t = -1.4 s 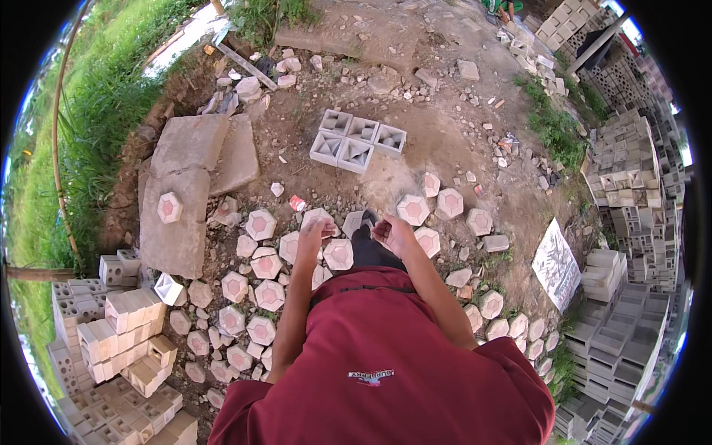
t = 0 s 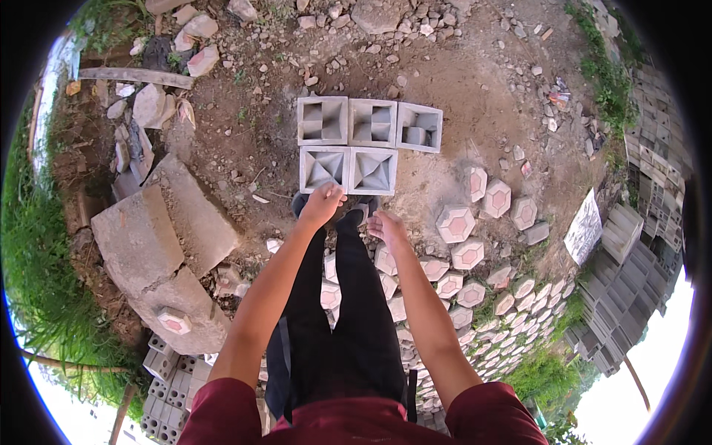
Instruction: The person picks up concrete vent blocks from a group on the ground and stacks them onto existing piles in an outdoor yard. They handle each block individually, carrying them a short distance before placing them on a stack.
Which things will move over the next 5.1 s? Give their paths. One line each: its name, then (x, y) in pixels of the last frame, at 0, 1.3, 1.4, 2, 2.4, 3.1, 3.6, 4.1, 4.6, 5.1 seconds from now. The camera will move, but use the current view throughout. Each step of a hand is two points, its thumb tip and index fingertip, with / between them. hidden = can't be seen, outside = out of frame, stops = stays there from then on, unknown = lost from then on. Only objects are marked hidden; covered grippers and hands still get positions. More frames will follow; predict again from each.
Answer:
gray concrete vent block with star pattern: (373, 171) (399, 204) (402, 224) (423, 363) (363, 388) (478, 415) (488, 418) (515, 419) (507, 423) (498, 440)
left hand: (341, 188)/(343, 193) (349, 181)/(366, 182) (343, 190)/(366, 189) (432, 336)/(442, 330) (418, 344)/(409, 329) (516, 386)/(503, 382) (519, 396)/(508, 394) (530, 405)/(521, 405) (520, 414)/(512, 413) (507, 434)/(500, 434)
right hand: (379, 209)/(373, 214) (418, 210)/(416, 207) (430, 237)/(425, 233) outside (405, 410)/(400, 384) (466, 432)/(474, 416) (471, 435)/(477, 422) (498, 435)/(502, 424) (490, 433)/(495, 426) outside/(486, 443)

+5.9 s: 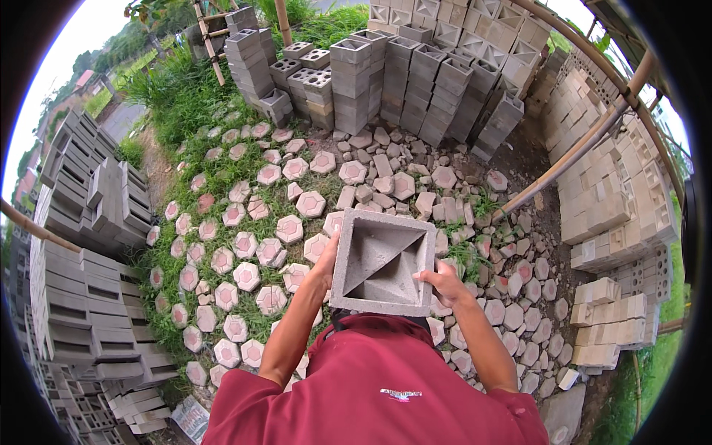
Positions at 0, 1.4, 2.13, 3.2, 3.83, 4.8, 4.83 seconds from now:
gray concrete vent block with star pattern: (384, 261) (395, 79) (395, 75) (441, 39) (437, 38) hidden hidden
left hand: (344, 221)/(370, 226) (364, 76)/(375, 79) (367, 76)/(375, 75) (436, 37)/(427, 42) (427, 38)/(422, 42) (341, 79)/(339, 82) (338, 80)/(336, 83)
right hand: (419, 274)/(415, 260) (408, 89)/(409, 89) (405, 78)/(406, 81) (451, 45)/(451, 47) (448, 43)/(450, 47) (357, 54)/(351, 49) (353, 56)/(347, 50)

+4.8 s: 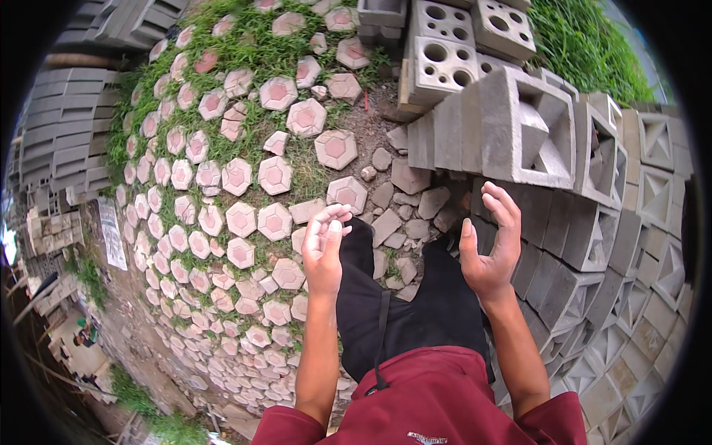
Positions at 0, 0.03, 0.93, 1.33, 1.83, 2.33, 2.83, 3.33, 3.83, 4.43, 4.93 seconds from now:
left hand: (334, 224)/(339, 208) (317, 226)/(323, 211) (155, 322)/(158, 311) (122, 297)/(125, 288) (119, 309)/(123, 300) (107, 327)/(110, 320) (99, 341)/(101, 336) (104, 340)/(104, 335) (99, 358)/(99, 354) (111, 375)/(111, 371) (123, 383)/(122, 380)
right hand: (472, 224)/(489, 196) (452, 221)/(468, 191) (126, 267)/(125, 261) (106, 248)/(106, 245) (106, 277)/(107, 274) (91, 296)/(92, 294) (90, 314)/(92, 313) (91, 322)/(93, 321) (89, 342)/(91, 342) (102, 361)/(104, 361) (113, 370)/(115, 369)

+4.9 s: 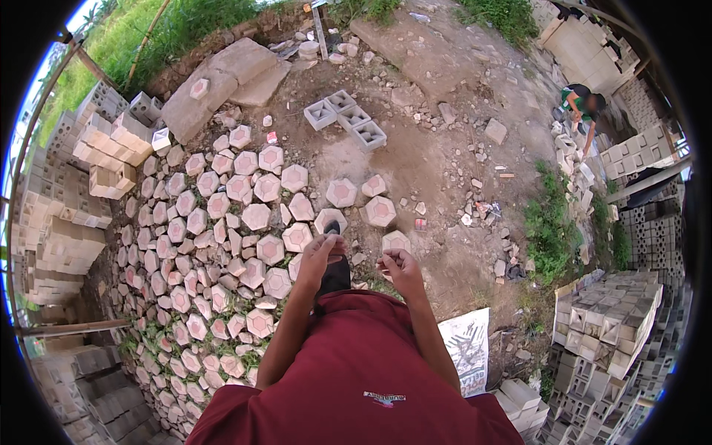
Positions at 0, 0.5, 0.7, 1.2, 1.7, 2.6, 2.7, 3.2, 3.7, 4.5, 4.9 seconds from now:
gray concrete vent block with curved dividers: (369, 135) (369, 135) (369, 135) (369, 135) (369, 135) (367, 134) (367, 129) (371, 65) (364, 69) (368, 141) (333, 196)
left hand: (331, 233)/(340, 237) (330, 97)/(337, 104) (329, 88)/(336, 95) (350, 71)/(355, 77) (357, 115)/(356, 121) (348, 129)/(348, 136) (346, 126)/(351, 135) (351, 71)/(363, 75) (366, 45)/(371, 58) (413, 128)/(400, 141) (385, 198)/(359, 210)
right hand: (389, 253)/(386, 251) (372, 115)/(373, 118) (377, 101)/(378, 105) (378, 74)/(378, 77) (370, 126)/(375, 126) (367, 129)/(373, 131) (368, 123)/(374, 125) (378, 44)/(385, 48) (380, 81)/(377, 81) (329, 156)/(351, 161) (284, 202)/(305, 212)

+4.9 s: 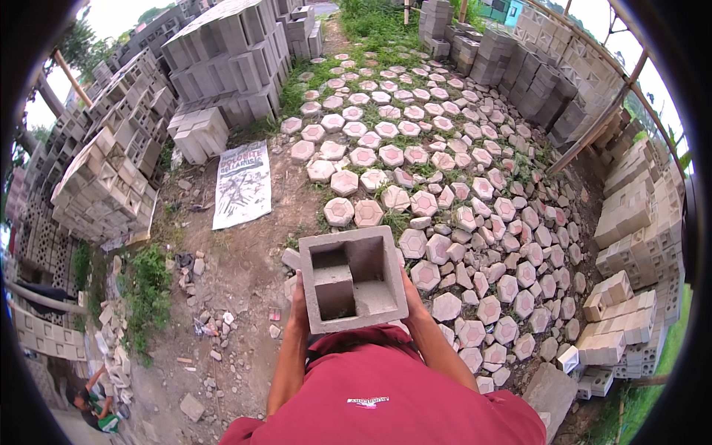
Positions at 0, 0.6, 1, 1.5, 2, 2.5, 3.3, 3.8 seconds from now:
gray concrete vent block with curved dividers: (353, 279) (363, 143) (383, 114) (429, 72) (461, 61) (479, 50) (506, 50) (515, 54)
left hand: (298, 272)/(325, 267) (323, 123)/(347, 129) (351, 96)/(367, 106) (402, 56)/(415, 65) (442, 43)/(450, 53) (466, 37)/(473, 45) (495, 39)/(501, 46) (505, 47)/(509, 54)
right hand: (402, 263)/(381, 262) (406, 141)/(392, 149) (420, 112)/(406, 121) (460, 76)/(446, 82) (483, 69)/(473, 71) (499, 57)/(492, 59) (520, 55)/(515, 59) (521, 56)/(520, 60)

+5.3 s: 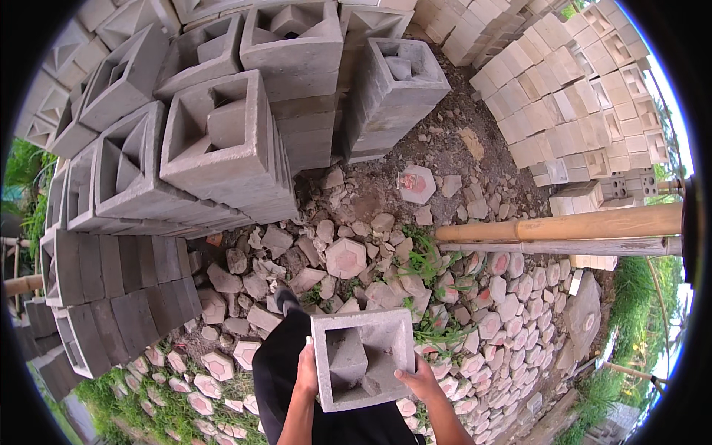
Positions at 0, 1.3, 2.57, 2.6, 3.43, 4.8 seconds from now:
gray concrete vent block with curved dividers: (364, 358) (426, 80) (412, 59) (413, 60) (414, 61) hidden
left hand: (307, 343)/(327, 342) (378, 53)/(386, 66) (367, 37)/(378, 45) (368, 38)/(379, 46) (355, 186)/(357, 193) outside
right hand: (395, 373)/(399, 351) (466, 79)/(454, 93) (451, 45)/(442, 59) (452, 45)/(443, 60) (429, 214)/(413, 218) outside

